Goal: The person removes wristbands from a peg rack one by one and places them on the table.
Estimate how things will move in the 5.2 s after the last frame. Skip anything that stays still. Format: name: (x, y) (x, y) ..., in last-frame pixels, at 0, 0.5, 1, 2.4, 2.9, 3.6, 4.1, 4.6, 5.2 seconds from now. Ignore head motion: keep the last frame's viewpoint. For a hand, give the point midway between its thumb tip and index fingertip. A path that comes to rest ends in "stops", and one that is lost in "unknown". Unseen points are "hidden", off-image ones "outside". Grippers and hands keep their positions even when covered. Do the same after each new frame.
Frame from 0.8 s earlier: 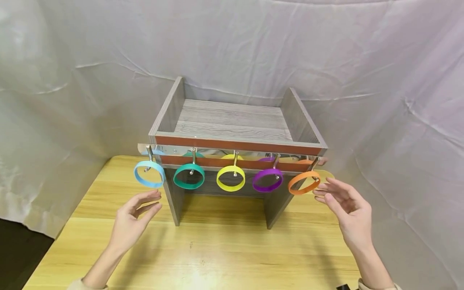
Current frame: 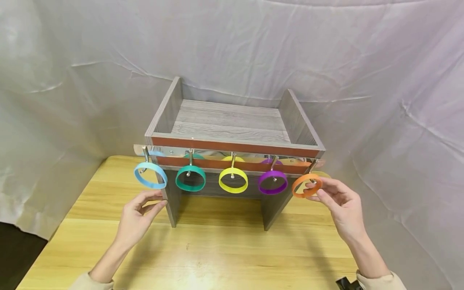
orange wristband: (307, 185) (305, 186) (306, 188) (310, 215) (297, 226) (284, 241) (286, 247) stops
right hand: (317, 185) (314, 185) (315, 186) (322, 209) (307, 221) (294, 236) (294, 241) stops

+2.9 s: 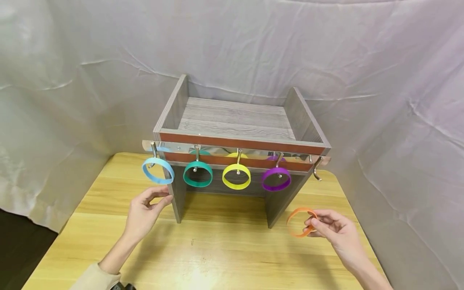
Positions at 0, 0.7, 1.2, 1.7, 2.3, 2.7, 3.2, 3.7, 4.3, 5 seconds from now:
orange wristband: (302, 222) (289, 237) (290, 244) (291, 246) stops
right hand: (312, 219) (298, 234) (298, 239) (299, 240) (297, 241) (298, 239) (301, 227) (295, 214) (299, 189) (284, 183)

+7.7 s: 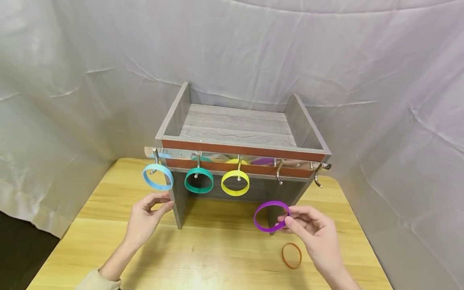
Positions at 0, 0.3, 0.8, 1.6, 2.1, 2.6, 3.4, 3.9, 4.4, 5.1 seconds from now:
purple wristband: (272, 217) (269, 224) (268, 239) (261, 253) stops
right hand: (287, 217) (283, 224) (280, 238) (272, 250) (270, 251) (270, 251) (274, 249) (274, 237) (270, 219) (262, 202)

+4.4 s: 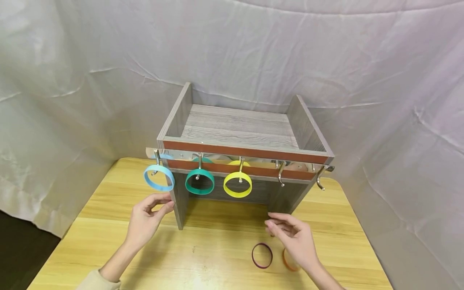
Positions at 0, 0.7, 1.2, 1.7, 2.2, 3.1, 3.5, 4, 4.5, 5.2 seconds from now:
yellow wristband: (238, 184) (238, 184) (238, 184) (238, 185) (237, 185) (237, 189) (236, 189) (236, 191) (237, 197) (235, 210)
right hand: (271, 221) (263, 204) (260, 192) (254, 189) (250, 189) (250, 192) (249, 192) (251, 194) (251, 199) (248, 211)

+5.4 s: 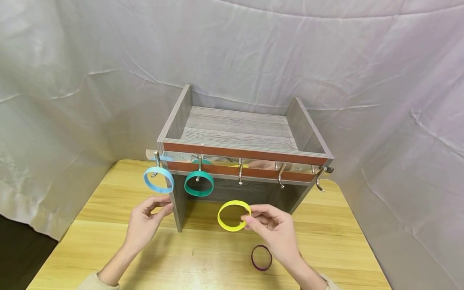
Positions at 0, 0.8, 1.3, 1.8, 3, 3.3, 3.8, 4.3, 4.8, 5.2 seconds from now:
yellow wristband: (234, 216) (237, 226) (237, 232) (235, 242) (232, 257) stops
right hand: (248, 215) (248, 226) (248, 232) (245, 241) (240, 253) (239, 254) (239, 253) (240, 255) (254, 247) (273, 237)

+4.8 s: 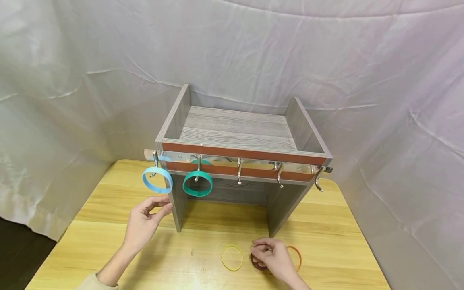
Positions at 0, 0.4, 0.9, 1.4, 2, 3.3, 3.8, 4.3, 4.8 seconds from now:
left hand: (172, 203) (172, 203) (171, 204) (172, 203) (162, 200) (154, 183) (150, 183) (144, 178) (139, 178)
right hand: (253, 247) (272, 237) (295, 220) (299, 209) (296, 205) stops

